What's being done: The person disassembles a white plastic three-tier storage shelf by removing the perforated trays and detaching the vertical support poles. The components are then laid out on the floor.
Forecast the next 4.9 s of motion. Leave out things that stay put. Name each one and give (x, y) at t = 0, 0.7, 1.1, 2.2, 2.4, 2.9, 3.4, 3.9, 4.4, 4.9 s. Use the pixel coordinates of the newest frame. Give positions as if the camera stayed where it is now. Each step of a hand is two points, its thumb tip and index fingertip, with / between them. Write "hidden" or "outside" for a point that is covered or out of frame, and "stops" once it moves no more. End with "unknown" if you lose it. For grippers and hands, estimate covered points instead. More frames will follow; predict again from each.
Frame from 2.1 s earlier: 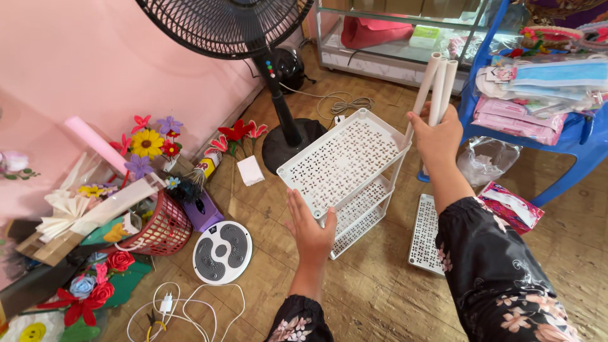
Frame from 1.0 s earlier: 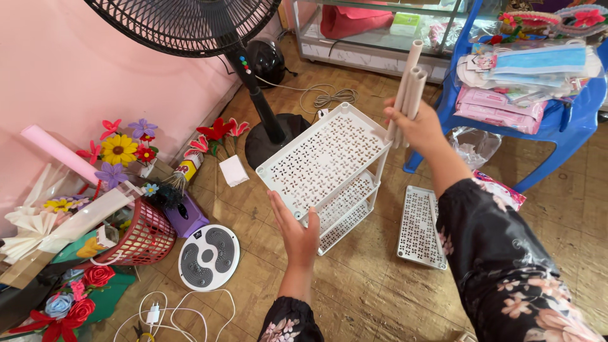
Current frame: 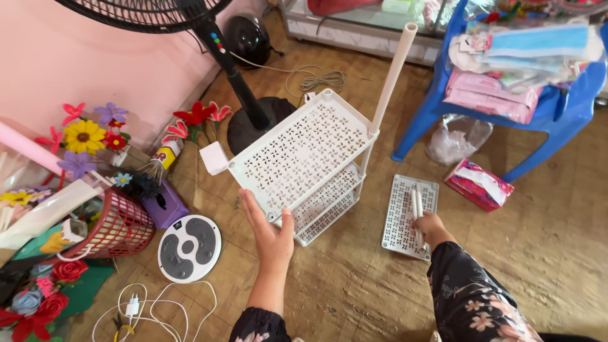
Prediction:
white plastic shelf rack: (318, 192) (319, 199) (327, 206) (346, 229) (346, 231) (345, 225) (341, 226) (335, 231) (328, 217) (322, 204)
white perforated tray: (303, 153) (298, 153) (303, 156) (328, 179) (327, 179) (327, 175) (322, 173) (322, 174) (324, 164) (315, 150)
bunch of white plastic poles: (419, 217) (418, 232) stops
white plastic pole: (391, 80) (391, 80) (391, 80) (450, 165) (445, 167) (515, 141) (423, 231) (395, 236) stops
white plastic pole: hidden hidden hidden hidden hidden hidden hidden hidden (279, 232) (269, 217)
white plastic pole: hidden hidden hidden hidden hidden hidden hidden hidden (390, 207) (380, 188)
left hand: (287, 208)/(246, 187) (287, 212)/(246, 193) (319, 228)/(305, 201) (312, 227)/(315, 219) (322, 226)/(320, 219) (328, 216)/(330, 209) (326, 213)/(325, 207) (297, 229)/(287, 212) (262, 212)/(268, 205) (256, 196)/(260, 190)
right hand: (407, 217)/(411, 207) (451, 200)/(451, 192) (439, 196)/(433, 184) (411, 193)/(416, 172) (400, 190)/(407, 174) (431, 166)/(432, 156) (417, 256)/(419, 251) (415, 192)/(415, 186) (397, 185)/(391, 170) (390, 167)/(377, 165)

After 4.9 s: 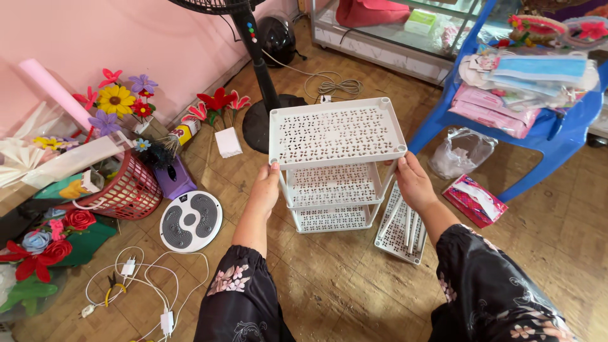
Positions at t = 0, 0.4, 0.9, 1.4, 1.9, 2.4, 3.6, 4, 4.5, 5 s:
white plastic shelf rack: (333, 183) (334, 182) (336, 182) (342, 186) (347, 187) (353, 186) (345, 190) (349, 188) (336, 189) (336, 194)
white perforated tray: (335, 132) (340, 131) (342, 130) (347, 136) (359, 136) (364, 136) (352, 140) (350, 135) (346, 140) (342, 148)
white plastic pole: hidden hidden hidden hidden (301, 181) (310, 191) (313, 212) (337, 217) (362, 217) (373, 222)
white plastic pole: (283, 186) (285, 184) (290, 188) (300, 199) (330, 204) (363, 211) (375, 210) (393, 194) hidden hidden
white plastic pole: (389, 176) (392, 175) (397, 172) (402, 166) hidden hidden hidden hidden hidden hidden
white plastic pole: hidden hidden hidden hidden hidden hidden hidden hidden (286, 149) (280, 167)
left hand: (275, 164)/(278, 162) (278, 163)/(283, 162) (283, 162)/(291, 165) (290, 164)/(300, 165) (335, 181)/(344, 180) (302, 171)/(307, 163) (312, 172)/(320, 172) (325, 176)/(332, 172) (311, 164)/(332, 180) (272, 160)/(269, 146)
right hand: (402, 158)/(390, 155) (410, 150)/(395, 152) (417, 139)/(401, 143) (423, 137)/(423, 133) (361, 182)/(390, 160) (376, 183)/(397, 154) (389, 183)/(389, 148) (408, 158)/(410, 149) (393, 172)/(414, 157) (399, 174)/(412, 149)

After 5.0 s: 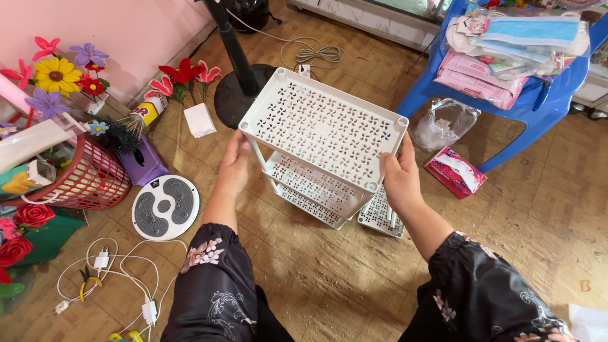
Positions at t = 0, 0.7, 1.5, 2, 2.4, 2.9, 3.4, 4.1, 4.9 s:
white plastic shelf rack: (318, 179) (324, 183) (315, 178) (312, 173) (311, 164) (314, 156) (304, 152) (300, 162) (297, 159)
white perforated tray: (323, 128) (328, 125) (407, 119) (405, 181) (394, 192) (389, 196) (388, 194) stops
white plastic pole: (359, 202) (369, 202) (349, 208) (351, 198) (340, 199) (331, 206) (308, 195) (307, 198) (298, 196)
white plastic pole: (256, 152) (257, 166) (244, 153) (244, 113) stops
left hand: (248, 143)/(243, 128) (246, 150)/(256, 145) (264, 141)/(227, 133) (356, 206)/(355, 196) (343, 197)/(345, 192) (330, 201)/(338, 192) (305, 192)/(311, 189) (296, 206)/(288, 192) (297, 233)/(295, 208)
right hand: (385, 155)/(398, 127) (398, 152)/(405, 125) (424, 177)/(419, 170) (407, 212)/(404, 206) (388, 223)/(386, 218) (379, 225)/(376, 223) (372, 213)/(371, 215) (339, 184)/(342, 169) (288, 194)/(300, 185)

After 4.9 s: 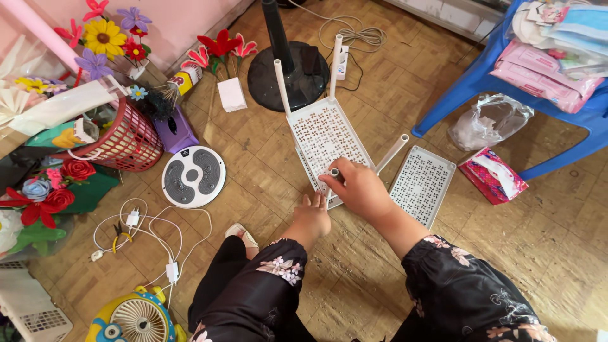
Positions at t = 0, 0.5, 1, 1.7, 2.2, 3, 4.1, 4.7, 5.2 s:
white plastic pole: (332, 181) (334, 182) (332, 180) (329, 183) (337, 181) (341, 180) (344, 171) (393, 168) (489, 109)
left hand: (322, 218)/(321, 192) (336, 229)/(325, 195) (337, 229)/(325, 194) (336, 228)/(326, 193) (335, 226)/(327, 194) (342, 199)/(328, 171) (344, 192)/(343, 184) (340, 194)/(340, 180) (359, 214)/(357, 201)
right hand: (321, 179)/(334, 170) (322, 182)/(337, 171) (321, 173)/(321, 173) (325, 182)/(334, 174) (325, 166)/(329, 180) (327, 163)/(329, 180) (335, 155)/(339, 172) (445, 111)/(419, 133) (505, 144)/(484, 139)

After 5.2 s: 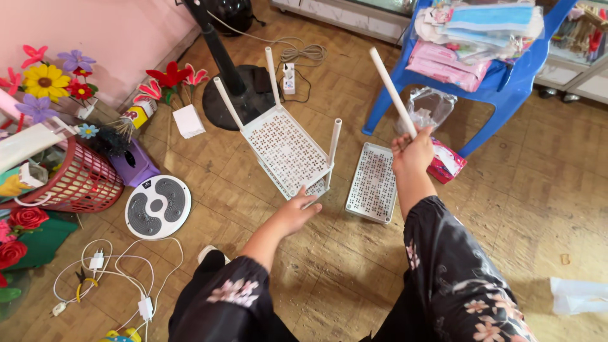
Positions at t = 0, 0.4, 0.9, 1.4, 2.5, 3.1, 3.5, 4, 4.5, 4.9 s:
white plastic pole: (394, 95) (378, 189) (369, 171) stops
white plastic pole: (334, 142) (334, 142) (334, 142) (334, 142) (332, 138) (329, 143) (328, 143) (383, 109) (378, 170) (360, 182)
left hand: (320, 207)/(318, 196) (312, 179)/(319, 177) (316, 182)/(324, 178) (316, 205)/(304, 179) (309, 219)/(304, 185) (319, 208)/(312, 178) (316, 186)/(321, 170) (318, 185)/(322, 169) (317, 186)/(323, 168) (311, 202)/(324, 188)
right hand: (431, 126)/(415, 125) (375, 204)/(376, 199) (378, 153)/(377, 153) (336, 136)/(355, 116) (331, 132)/(340, 126) (326, 127)/(328, 137) (325, 126)/(331, 145) (409, 113)/(400, 119) (382, 189)/(392, 184) (392, 132)/(390, 128)

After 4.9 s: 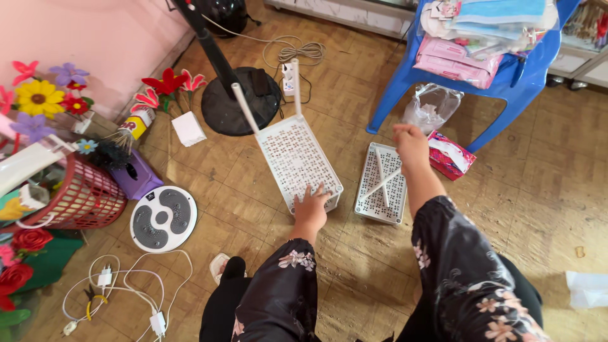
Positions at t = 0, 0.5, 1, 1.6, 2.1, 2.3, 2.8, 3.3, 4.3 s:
white plastic shelf rack: (298, 161) (305, 172) (301, 172) (306, 173) stops
white plastic pole: (296, 87) (296, 87) (296, 87) (285, 67) (295, 75) (298, 80) (300, 82) (300, 84) (378, 179)
left hand: (317, 208)/(330, 194) (305, 167)/(301, 159) (332, 153)/(308, 129) (327, 153)/(312, 135) (331, 156)/(316, 134) stops
right hand: (398, 134)/(395, 129) (329, 141)/(327, 138) (315, 118)/(321, 102) (305, 110)/(305, 104) (309, 98)/(313, 112) (309, 104)/(319, 113) (312, 96)/(312, 107) (303, 98)/(313, 112) (378, 168)/(387, 172)

